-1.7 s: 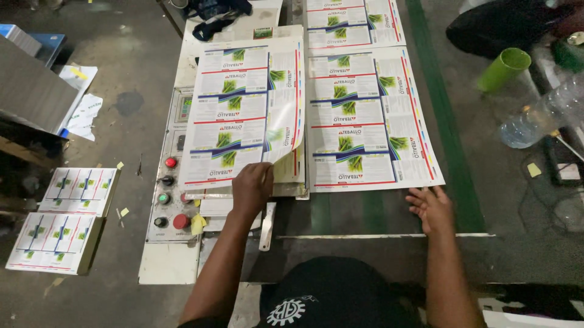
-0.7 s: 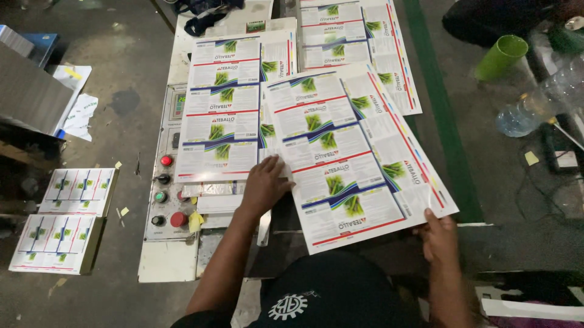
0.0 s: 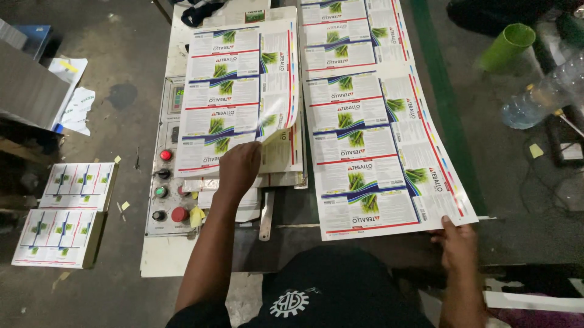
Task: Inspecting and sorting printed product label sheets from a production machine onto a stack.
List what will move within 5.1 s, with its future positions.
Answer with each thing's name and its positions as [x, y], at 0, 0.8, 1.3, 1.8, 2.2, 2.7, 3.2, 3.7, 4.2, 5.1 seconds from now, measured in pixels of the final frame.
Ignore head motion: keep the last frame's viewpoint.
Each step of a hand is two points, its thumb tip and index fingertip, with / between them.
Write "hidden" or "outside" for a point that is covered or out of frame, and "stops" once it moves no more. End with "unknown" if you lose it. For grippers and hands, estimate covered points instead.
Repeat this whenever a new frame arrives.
printed label sheet: [383, 150] [344, 27] [344, 27] [344, 27] [344, 27] [344, 27] [344, 27] [344, 27] [344, 27] hidden
printed label sheet: [239, 96] [234, 139] [291, 156] [377, 150] [395, 156] [375, 149] [337, 39] stops
printed label sheet: hidden [193, 67] [193, 67] [193, 67] [235, 106] [220, 117] [190, 150] [265, 174] [349, 157] [383, 166]
printed label sheet: hidden hidden hidden hidden hidden hidden [204, 98] [204, 98] [204, 98] [220, 111]
left hand: [261, 152]/[261, 148] [302, 191]/[302, 185] [345, 213]/[343, 202] [284, 172]/[276, 149] [274, 155]/[274, 152] [271, 155]/[270, 153] [291, 175]/[290, 171] [359, 222]/[355, 211] [283, 168]/[277, 152] [263, 145]/[263, 144]
right hand: [445, 218]/[445, 212] [410, 197]/[414, 188] [373, 204]/[367, 205] [445, 210]/[443, 205] [457, 222]/[454, 219] [440, 217]/[438, 213] [426, 193]/[429, 185] [369, 208]/[362, 208] [436, 208]/[434, 203] [468, 232]/[466, 230]

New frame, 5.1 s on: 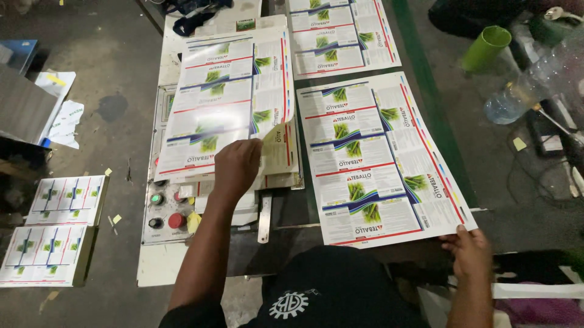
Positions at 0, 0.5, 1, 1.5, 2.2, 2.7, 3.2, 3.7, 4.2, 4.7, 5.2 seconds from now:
printed label sheet: [379, 159] [366, 127] [338, 27] [338, 27] [338, 27] [338, 27] [338, 27] [338, 27] [338, 27] [338, 27] hidden
printed label sheet: [228, 105] [240, 122] [264, 144] [312, 163] [383, 156] [388, 160] [392, 140] [365, 111] [345, 50] outside outside
printed label sheet: hidden [203, 84] [203, 84] [203, 84] [229, 105] [226, 105] [235, 123] [228, 115] [217, 87] [222, 75] [335, 106]
left hand: [259, 147]/[260, 145] [276, 164]/[275, 161] [321, 195]/[320, 192] [331, 199]/[329, 195] [268, 171]/[265, 161] [250, 148]/[251, 147] [263, 168]/[261, 165] [251, 165]/[250, 161] [250, 168]/[248, 164] [300, 167]/[299, 160] [289, 161]/[288, 157]
right hand: [460, 226]/[458, 223] [427, 182]/[425, 178] [378, 203]/[375, 194] [391, 205]/[386, 200] [453, 223]/[450, 216] [455, 224]/[453, 219] [455, 210]/[454, 204] [418, 174]/[415, 172] [395, 96]/[390, 97] [335, 176]/[329, 160] [400, 171]/[399, 164]

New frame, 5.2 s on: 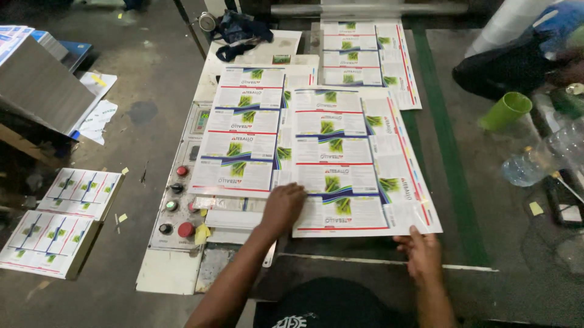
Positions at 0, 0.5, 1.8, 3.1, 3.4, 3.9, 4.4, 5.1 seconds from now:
printed label sheet: [360, 162] [383, 170] [379, 62] [379, 62] [379, 62] [379, 62] hidden hidden
printed label sheet: [251, 128] [258, 130] [311, 150] [392, 160] [385, 143] [381, 75] stops
printed label sheet: hidden hidden [224, 142] [262, 137] [260, 140] [285, 161] [340, 185] [394, 189]
printed label sheet: hidden hidden hidden hidden hidden [254, 83] [254, 83] [261, 132]
left hand: [304, 201]/[304, 196] [277, 199]/[276, 195] [336, 220]/[332, 218] [279, 200]/[280, 196] [282, 196]/[281, 195] [326, 220]/[325, 215] [315, 214]/[315, 210] [284, 196]/[283, 196]
right hand: [412, 228]/[412, 220] [431, 238]/[429, 232] [355, 231]/[352, 212] [431, 230]/[429, 226] [415, 200]/[413, 196] [373, 226]/[367, 218] [406, 242]/[402, 239] [449, 265]/[447, 259]

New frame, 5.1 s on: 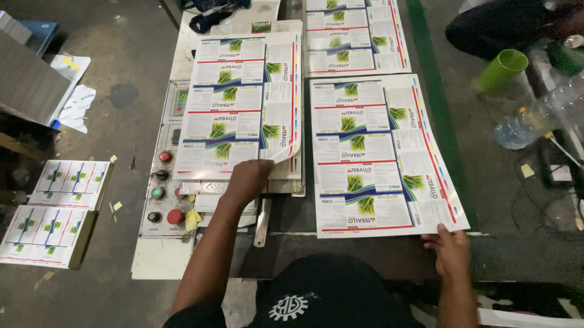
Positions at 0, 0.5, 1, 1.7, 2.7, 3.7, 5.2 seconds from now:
printed label sheet: [383, 155] [371, 127] [355, 39] [355, 39] [355, 39] [355, 39] hidden
printed label sheet: [239, 105] [236, 110] [263, 149] [361, 159] [380, 167] [365, 86] [331, 6]
printed label sheet: hidden hidden [202, 66] [202, 66] [240, 111] [233, 122] [383, 144]
left hand: [272, 170]/[271, 170] [260, 153]/[256, 152] [339, 201]/[334, 199] [289, 179]/[286, 166] [270, 169]/[266, 171] [260, 164]/[253, 169] [270, 188]/[270, 175]
right hand: [441, 226]/[439, 220] [420, 189]/[421, 184] [370, 207]/[365, 198] [427, 218]/[427, 213] [434, 234]/[434, 228] [411, 132]/[408, 129] [443, 209]/[441, 204]

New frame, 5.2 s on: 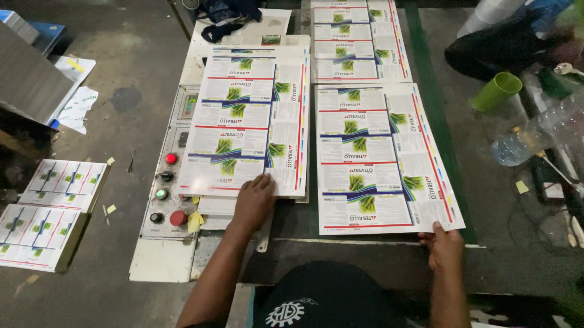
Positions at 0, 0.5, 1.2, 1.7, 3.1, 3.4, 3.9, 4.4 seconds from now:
printed label sheet: [383, 157] [370, 125] [361, 31] [361, 31] [361, 31] [361, 31] [361, 31] hidden
printed label sheet: [246, 126] [244, 132] [307, 184] [387, 196] [387, 132] stops
printed label sheet: hidden hidden [233, 115] [233, 115] [245, 129] [256, 118] [322, 157] [390, 176]
printed label sheet: hidden hidden hidden hidden hidden [280, 150] [280, 150] [260, 127]
left hand: [271, 195]/[271, 182] [272, 185]/[270, 184] [354, 245]/[354, 229] [273, 189]/[259, 160] [257, 174]/[248, 175] [231, 147]/[231, 147] [339, 229]/[340, 217] [273, 197]/[271, 176]
right hand: [437, 223]/[436, 218] [414, 183]/[409, 181] [360, 221]/[352, 217] [435, 232]/[438, 224] [415, 220]/[422, 212] [398, 221]/[396, 211] [356, 213]/[348, 211] [427, 243]/[426, 237]

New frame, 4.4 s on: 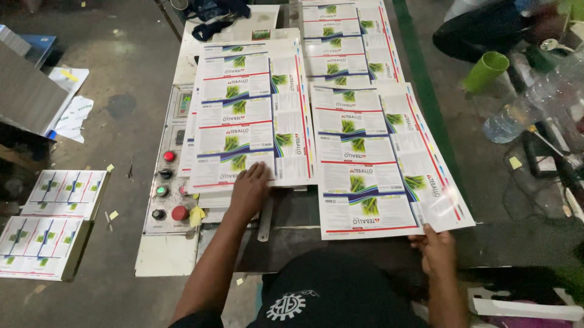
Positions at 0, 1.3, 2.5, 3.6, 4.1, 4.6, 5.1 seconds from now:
printed label sheet: [383, 159] outside outside outside outside outside hidden
printed label sheet: [251, 118] [293, 138] [381, 162] [356, 101] [332, 33] stops
printed label sheet: hidden [215, 149] [244, 125] [245, 127] [240, 130] [312, 136] [376, 148]
left hand: [270, 188]/[266, 168] [335, 213]/[338, 203] [252, 167]/[250, 167] [253, 175]/[250, 174] [257, 177]/[255, 172] [334, 205]/[332, 194] [288, 171]/[267, 148]
right hand: [425, 225]/[423, 219] [357, 212]/[352, 200] [428, 233]/[425, 229] [403, 169]/[399, 168] [392, 145]/[389, 143] [358, 191]/[354, 187] [424, 208]/[423, 203]

